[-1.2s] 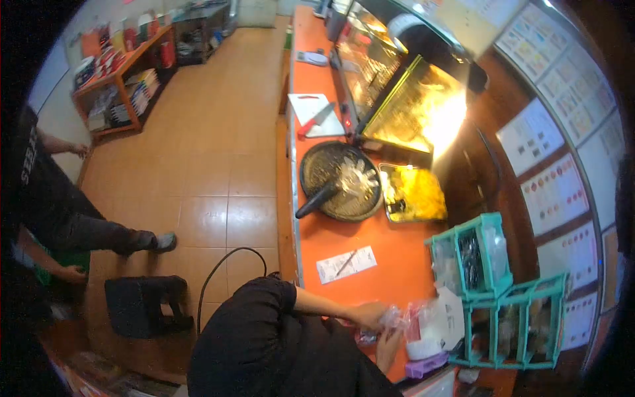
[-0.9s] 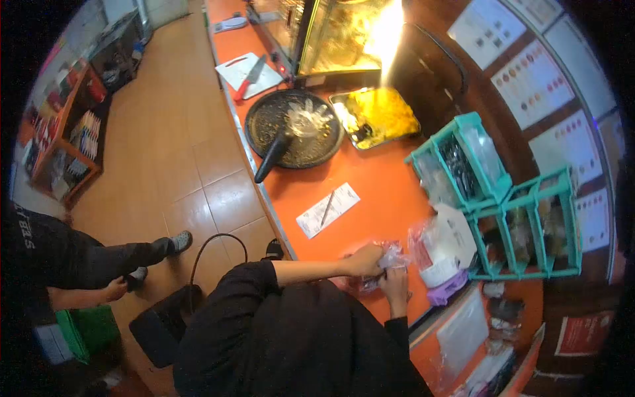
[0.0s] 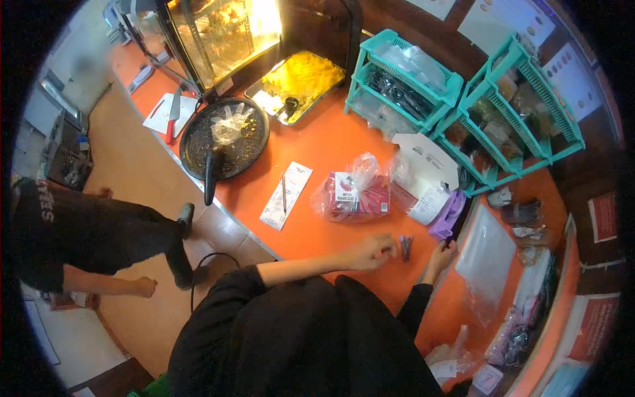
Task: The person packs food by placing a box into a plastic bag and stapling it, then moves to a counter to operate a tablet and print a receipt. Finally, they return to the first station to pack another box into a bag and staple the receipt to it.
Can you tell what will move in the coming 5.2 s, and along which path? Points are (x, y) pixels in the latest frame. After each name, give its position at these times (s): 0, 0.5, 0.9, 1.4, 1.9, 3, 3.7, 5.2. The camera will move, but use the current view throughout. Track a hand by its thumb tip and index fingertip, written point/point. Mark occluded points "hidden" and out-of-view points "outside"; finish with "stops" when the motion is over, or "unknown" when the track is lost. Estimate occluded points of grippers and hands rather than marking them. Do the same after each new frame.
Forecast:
red food box in clear plastic bag: (355, 195) (355, 195) (355, 195) (355, 195) (355, 195) (360, 196) (360, 201) (366, 205)
white paper receipt: (286, 196) (286, 196) (286, 196) (286, 196) (287, 191) (349, 190) (353, 213) (359, 218)
left hand: (389, 254)/(392, 252) (439, 245)/(438, 244) (448, 238)/(446, 236) (425, 242)/(423, 239) (280, 199)/(279, 197) (343, 165)/(344, 166) (327, 210)/(330, 208) (382, 181)/(383, 183)
right hand: (444, 240)/(450, 240) (448, 221)/(445, 223) (429, 269)/(421, 272) (431, 269)/(429, 276) (310, 215)/(317, 219) (347, 207)/(350, 219) (373, 226)/(379, 224) (369, 305)/(368, 306)

